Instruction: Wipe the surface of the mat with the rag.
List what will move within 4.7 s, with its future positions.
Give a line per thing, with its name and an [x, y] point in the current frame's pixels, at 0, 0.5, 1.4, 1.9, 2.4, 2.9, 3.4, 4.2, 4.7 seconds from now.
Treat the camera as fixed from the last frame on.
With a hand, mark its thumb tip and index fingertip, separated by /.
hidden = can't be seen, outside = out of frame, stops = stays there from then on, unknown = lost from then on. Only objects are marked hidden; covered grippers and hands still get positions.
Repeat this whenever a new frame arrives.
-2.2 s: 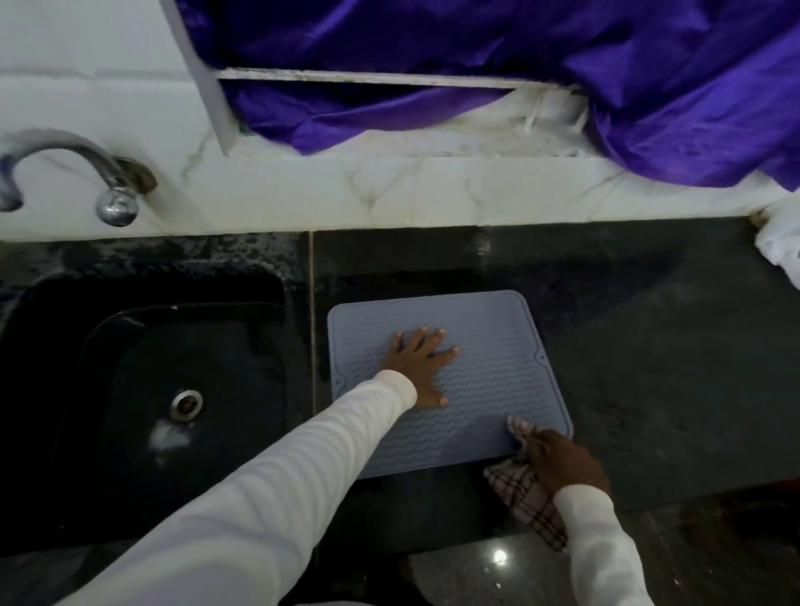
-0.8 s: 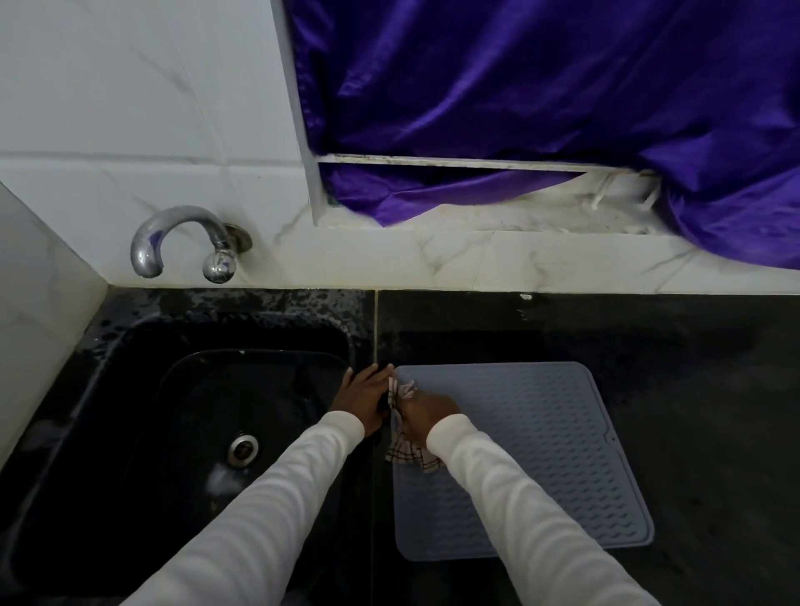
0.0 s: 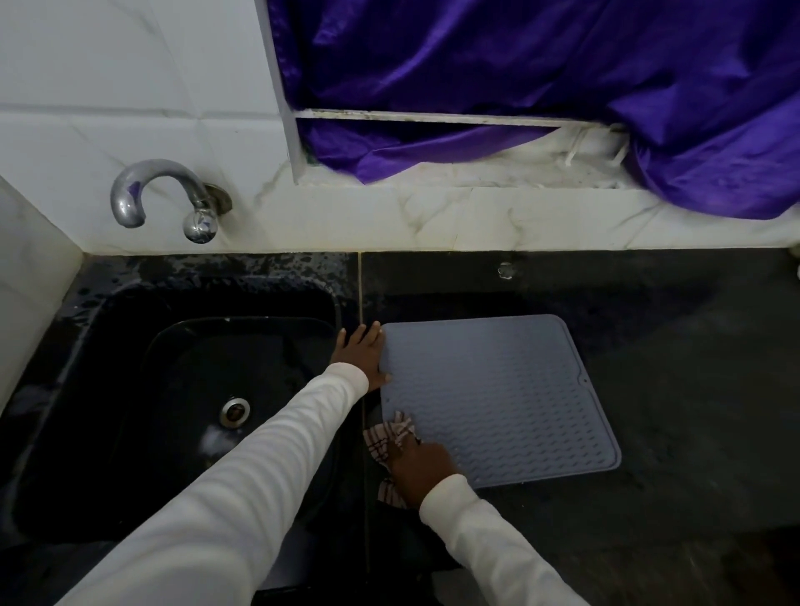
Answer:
checkered rag: [388, 450] [407, 503] [407, 357] [487, 351] [553, 353] [569, 385] [594, 452] [586, 528] [473, 523]
right hand: [399, 515]/[404, 479] [414, 512]/[404, 463] [401, 343]/[400, 331] [488, 334]/[480, 321] [562, 328]/[558, 316] [570, 362]/[574, 348] [595, 417]/[593, 409] [593, 500]/[602, 486] [474, 480]/[487, 486]

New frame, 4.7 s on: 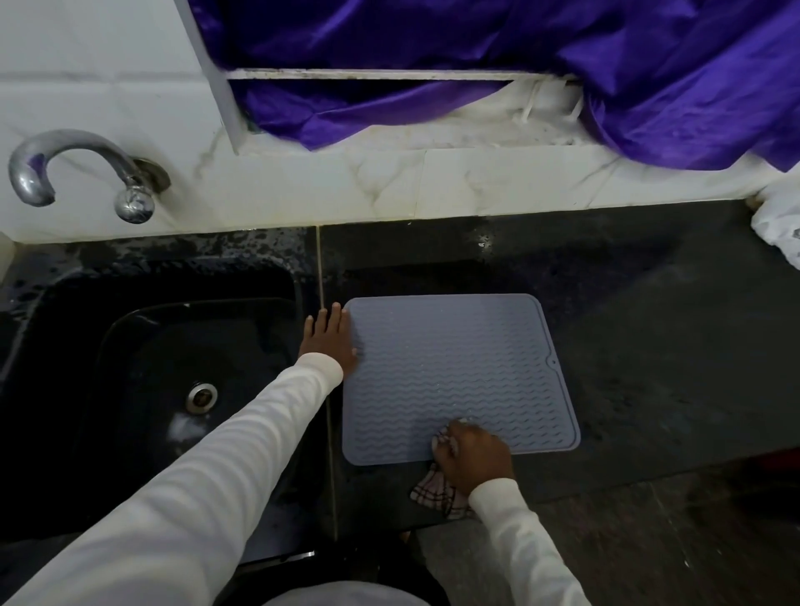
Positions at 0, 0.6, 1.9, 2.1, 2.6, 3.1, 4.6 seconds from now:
checkered rag: [438, 484] [372, 400] [375, 325] [429, 321] [522, 318] [440, 304] [368, 376]
left hand: [354, 345]/[342, 308] [350, 346]/[354, 304] [365, 369]/[356, 307] [365, 367]/[355, 307] [370, 368]/[358, 307] [374, 368]/[359, 309] [365, 365]/[353, 313]
right hand: [438, 443]/[451, 448] [381, 378]/[382, 359] [385, 314]/[384, 294] [440, 308]/[437, 285] [538, 314]/[538, 296] [443, 304]/[444, 284] [366, 373]/[375, 343]

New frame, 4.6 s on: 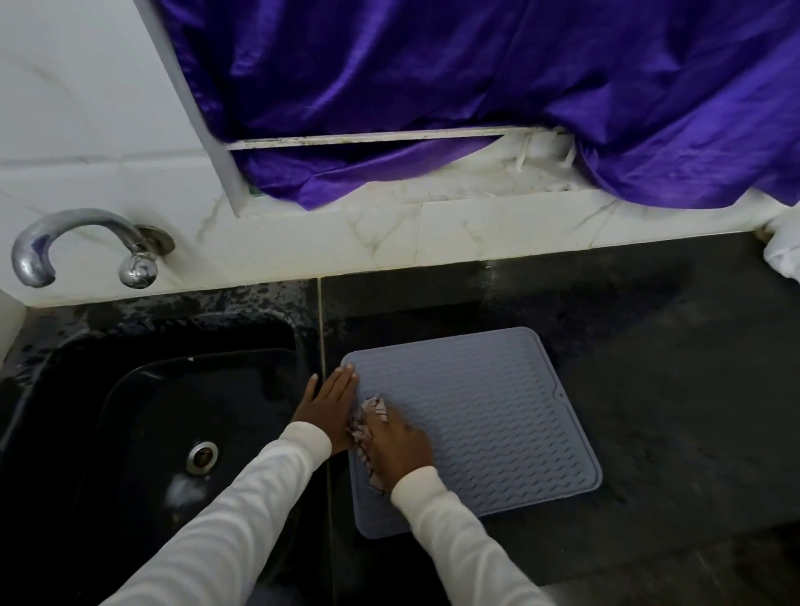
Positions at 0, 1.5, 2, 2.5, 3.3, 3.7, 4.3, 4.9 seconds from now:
checkered rag: [369, 437] [400, 420] [514, 409] [478, 394] [512, 417] [515, 398] [397, 426] [507, 402]
left hand: [366, 423]/[353, 369] [382, 450]/[355, 373] stops
right hand: [366, 434]/[375, 400] [400, 420]/[404, 392] [520, 394]/[524, 371] [478, 392]/[483, 369] [520, 402]/[526, 379] [513, 390]/[525, 374] [400, 416]/[401, 396] [514, 387]/[519, 367]

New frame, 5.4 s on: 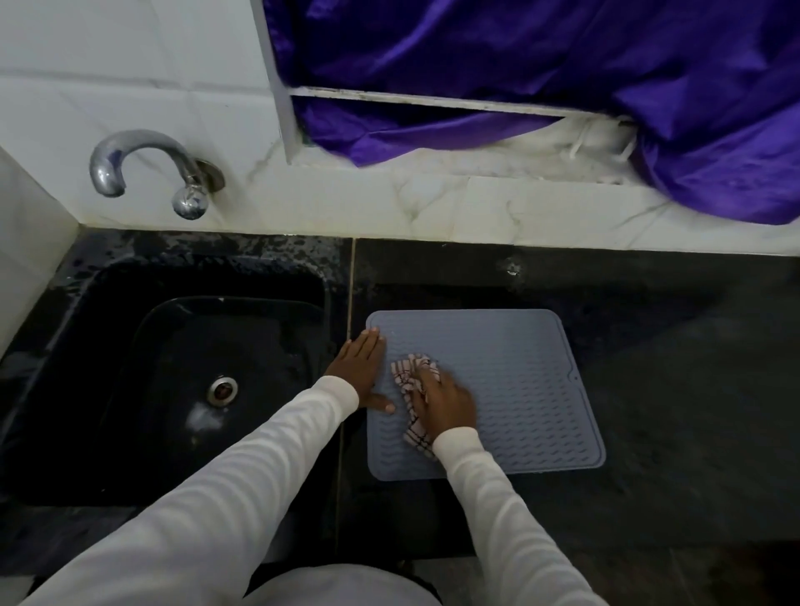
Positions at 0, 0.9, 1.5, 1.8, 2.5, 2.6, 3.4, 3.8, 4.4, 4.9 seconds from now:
checkered rag: [412, 396] [552, 398] [417, 430] [516, 423] [441, 398] [407, 406] [569, 411] [490, 404] [495, 404] [559, 405]
left hand: [396, 406]/[381, 333] [396, 406]/[382, 332] [382, 394]/[383, 331] [382, 395]/[383, 331] [375, 391]/[380, 329] stops
right hand: [413, 391]/[419, 375] [558, 376]/[572, 361] [427, 438]/[427, 406] [526, 417]/[530, 411] [442, 385]/[445, 364] [402, 401]/[409, 374] [582, 400]/[584, 376] [489, 384]/[494, 362] [503, 399]/[508, 392] [569, 395]/[583, 380]

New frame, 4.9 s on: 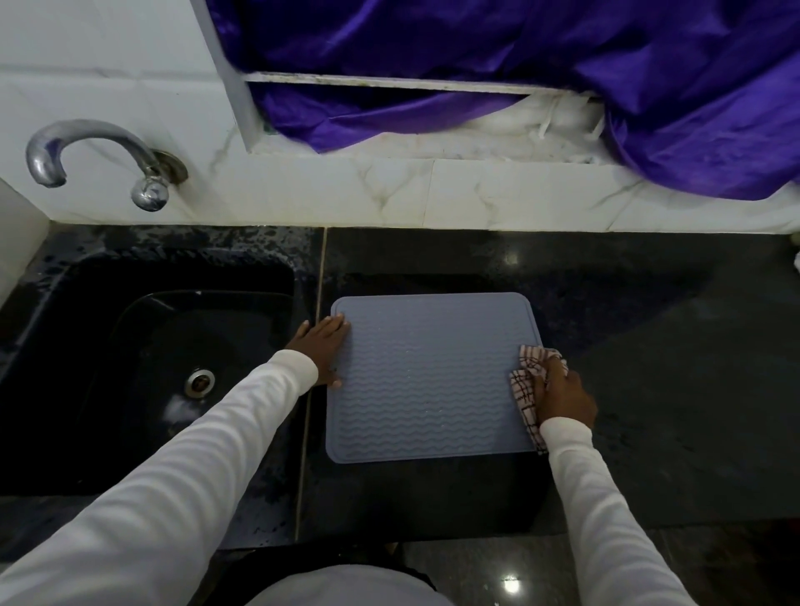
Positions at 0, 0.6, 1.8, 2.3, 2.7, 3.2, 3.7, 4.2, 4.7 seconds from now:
checkered rag: [529, 389] [379, 398] [409, 400] [425, 411] [531, 406] [388, 397] [408, 395] [544, 394] [369, 407]
right hand: [538, 378]/[553, 363] [377, 401]/[387, 384] [408, 382]/[414, 358] [428, 404]/[436, 393] [538, 393]/[550, 377] [386, 387]/[391, 363] [415, 390]/[421, 376] [555, 385]/[569, 371] [367, 402]/[375, 377]

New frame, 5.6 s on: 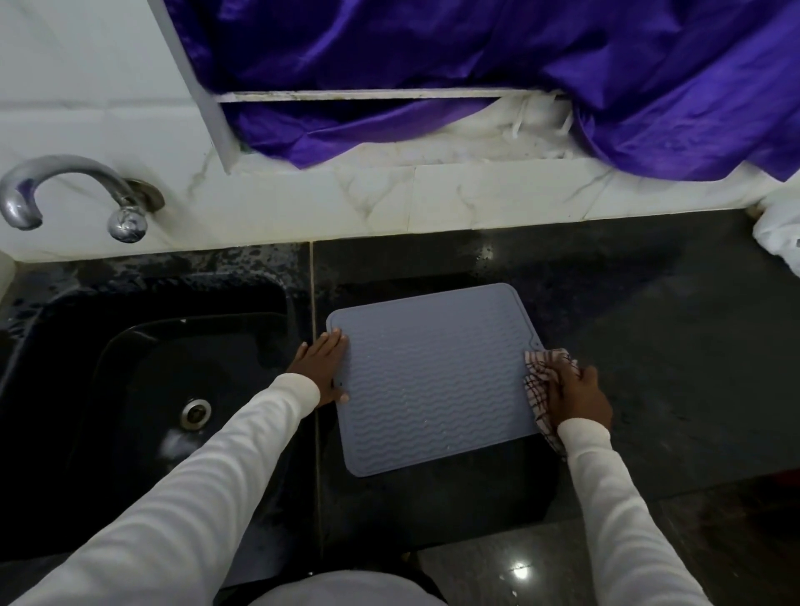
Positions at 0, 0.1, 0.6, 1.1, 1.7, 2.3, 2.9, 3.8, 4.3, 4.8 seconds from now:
checkered rag: [544, 390] [526, 389] [449, 439] [556, 409] [367, 375] [458, 340] [424, 327] [482, 381] [392, 509] [388, 524]
left hand: [347, 393]/[343, 333] [347, 393]/[343, 333] [347, 393]/[344, 332] [347, 393]/[343, 332] [348, 388]/[342, 329] [348, 389]/[343, 326] [348, 390]/[344, 326] [345, 389]/[341, 334] [349, 376]/[343, 348] [349, 372]/[325, 344]
right hand: [551, 385]/[560, 365] [528, 382]/[538, 363] [457, 440]/[455, 406] [561, 400]/[572, 381] [372, 373]/[369, 352] [456, 323]/[464, 308] [436, 315]/[431, 298] [469, 362]/[459, 344] [405, 512]/[387, 503] [410, 523]/[382, 506]

